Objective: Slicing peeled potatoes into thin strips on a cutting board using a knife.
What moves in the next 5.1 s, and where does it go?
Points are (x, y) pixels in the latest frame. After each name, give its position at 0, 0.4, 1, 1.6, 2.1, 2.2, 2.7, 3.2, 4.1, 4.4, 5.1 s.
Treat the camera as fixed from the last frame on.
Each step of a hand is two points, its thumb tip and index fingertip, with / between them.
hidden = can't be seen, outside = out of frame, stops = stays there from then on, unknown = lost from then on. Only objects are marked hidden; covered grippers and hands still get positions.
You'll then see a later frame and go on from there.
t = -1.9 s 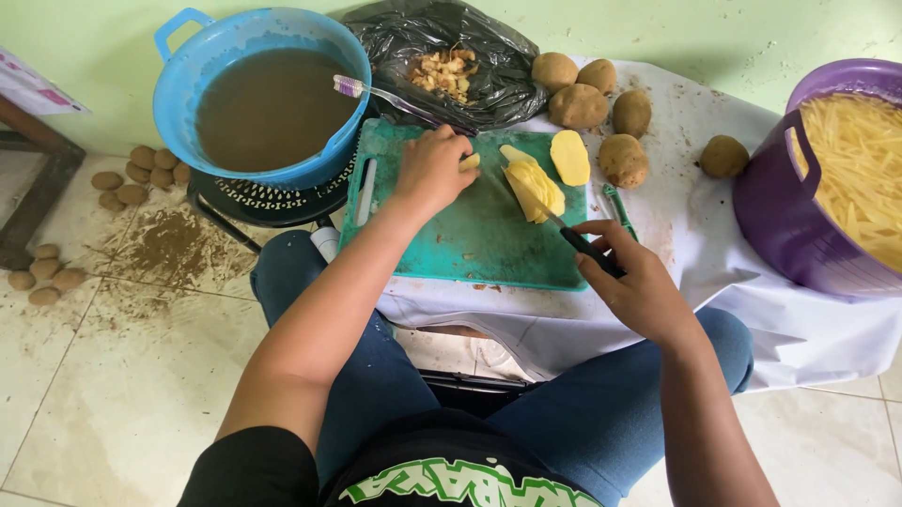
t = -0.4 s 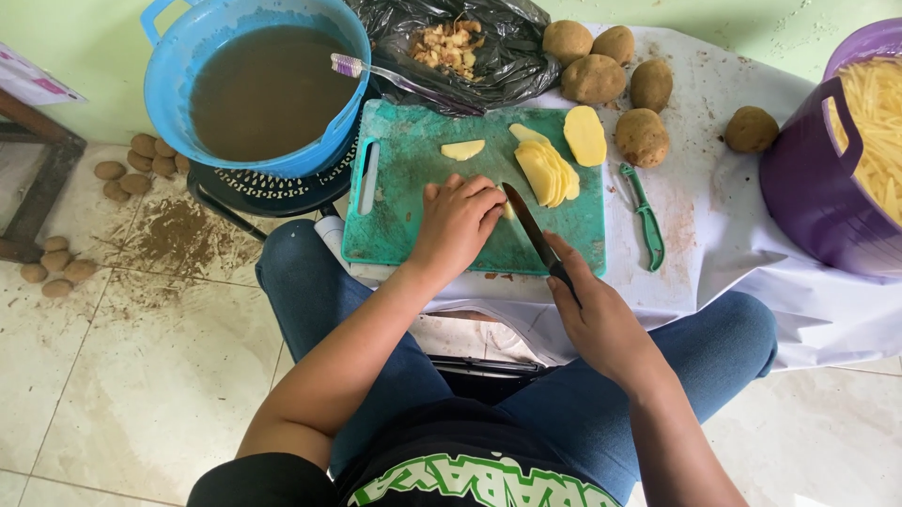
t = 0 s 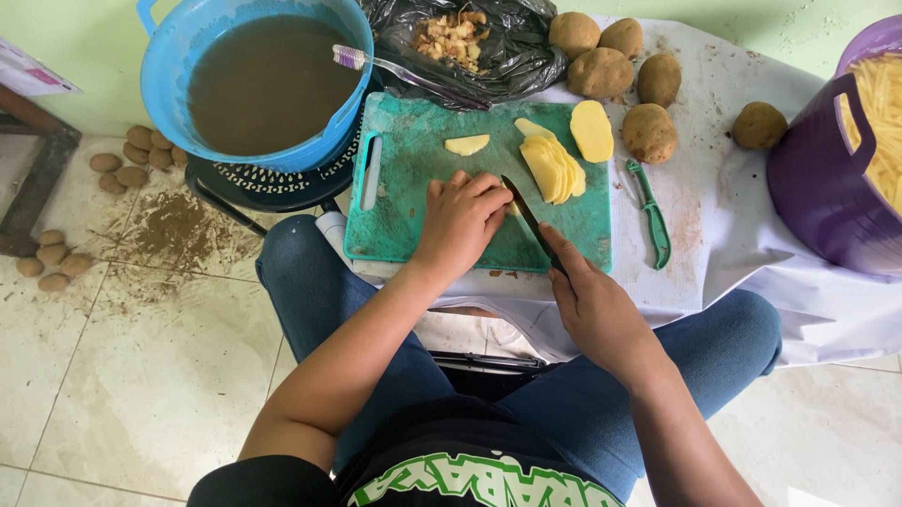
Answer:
black-handled kitchen knife: (536, 230) (526, 213) (541, 229) (538, 229) (540, 225) (537, 223) (550, 239) (542, 230) (546, 229) (535, 219) (547, 234)
right hand: (558, 272)/(543, 225) (548, 256)/(531, 211) (561, 274)/(549, 229) (566, 279)/(549, 236) (564, 270)/(553, 232) (562, 266)/(549, 228) (575, 284)/(563, 246) (563, 269)/(550, 233) (567, 270)/(554, 232) (556, 258)/(542, 221) (566, 274)/(554, 234)

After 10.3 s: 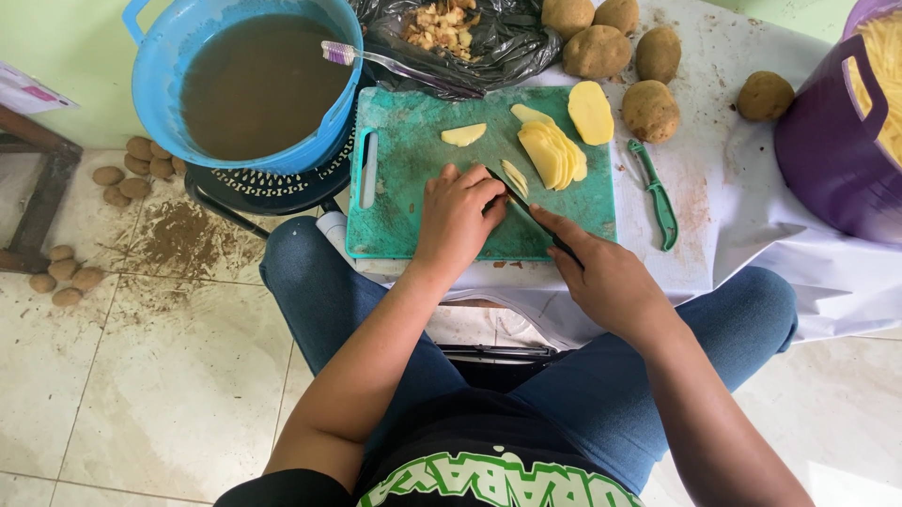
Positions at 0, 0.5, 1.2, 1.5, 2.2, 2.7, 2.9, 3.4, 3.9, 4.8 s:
black-handled kitchen knife: (530, 211) (545, 211) (534, 215) (525, 208) (536, 217) (553, 222) (568, 213) (560, 236) (578, 226) (565, 225)
left hand: (505, 198)/(499, 200) (502, 199)/(500, 201) (503, 199)/(501, 202) (505, 198)/(499, 204) (501, 200)/(500, 202) (499, 196)/(500, 201) (501, 200)/(504, 202) (499, 196)/(505, 171) (500, 198)/(500, 191) (473, 177)/(485, 166)
right hand: (557, 254)/(540, 216) (567, 251)/(550, 212) (561, 254)/(543, 217) (552, 249)/(534, 212) (560, 256)/(542, 218) (578, 265)/(563, 226) (578, 244)/(570, 200) (574, 257)/(564, 224) (593, 252)/(585, 216) (588, 248)/(573, 210)

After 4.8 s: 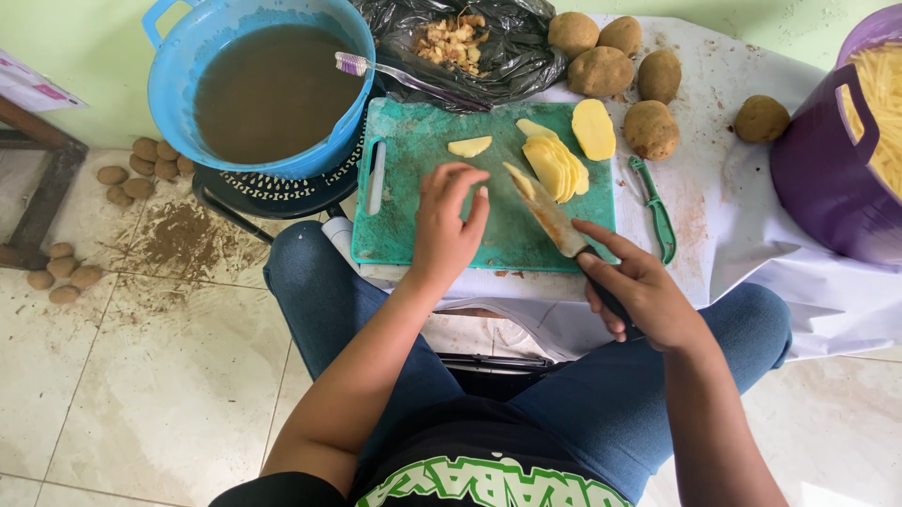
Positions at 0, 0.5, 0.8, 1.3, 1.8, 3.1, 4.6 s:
black-handled kitchen knife: (567, 237) outside outside outside outside (533, 231) (525, 220)
half-moon potato slice piece: (521, 183) outside hidden hidden hidden hidden hidden
half-moon potato slice piece: (469, 146) (469, 146) (469, 146) (469, 146) (461, 143) (505, 211) (510, 213)
left hand: (479, 187)/(491, 177) (488, 195)/(486, 177) (491, 196)/(489, 179) (475, 175)/(476, 167) (456, 151)/(449, 140) (499, 207)/(501, 202) (506, 199)/(505, 202)
right hand: (589, 260)/(575, 223) outside outside unknown

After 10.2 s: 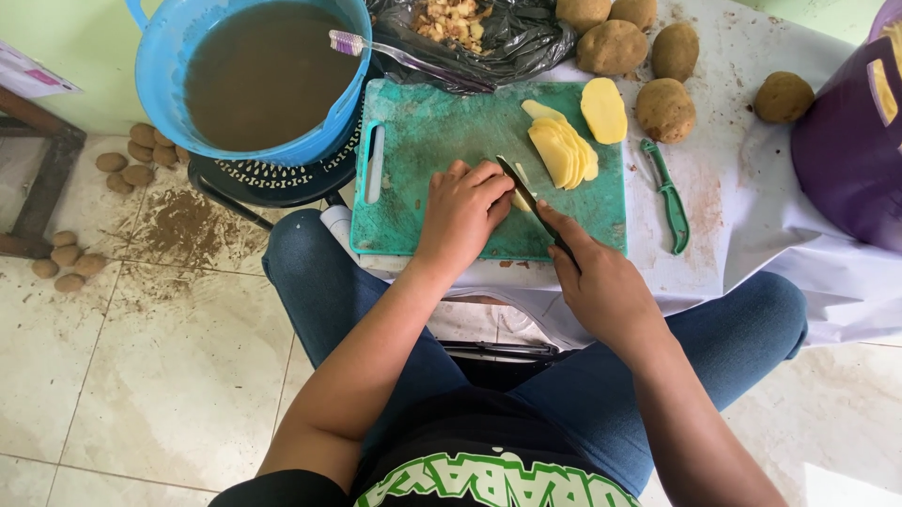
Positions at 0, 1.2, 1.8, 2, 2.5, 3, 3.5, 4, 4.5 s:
black-handled kitchen knife: (536, 207) (535, 209) (549, 234) (547, 214) (536, 214) (523, 198) (535, 207) (531, 207) (546, 231)
right hand: (557, 252)/(541, 209) (555, 255)/(541, 210) (572, 280)/(558, 237) (567, 257)/(552, 214) (559, 257)/(545, 212) (546, 243)/(531, 200) (561, 255)/(547, 214) (552, 254)/(538, 211) (574, 284)/(559, 243)

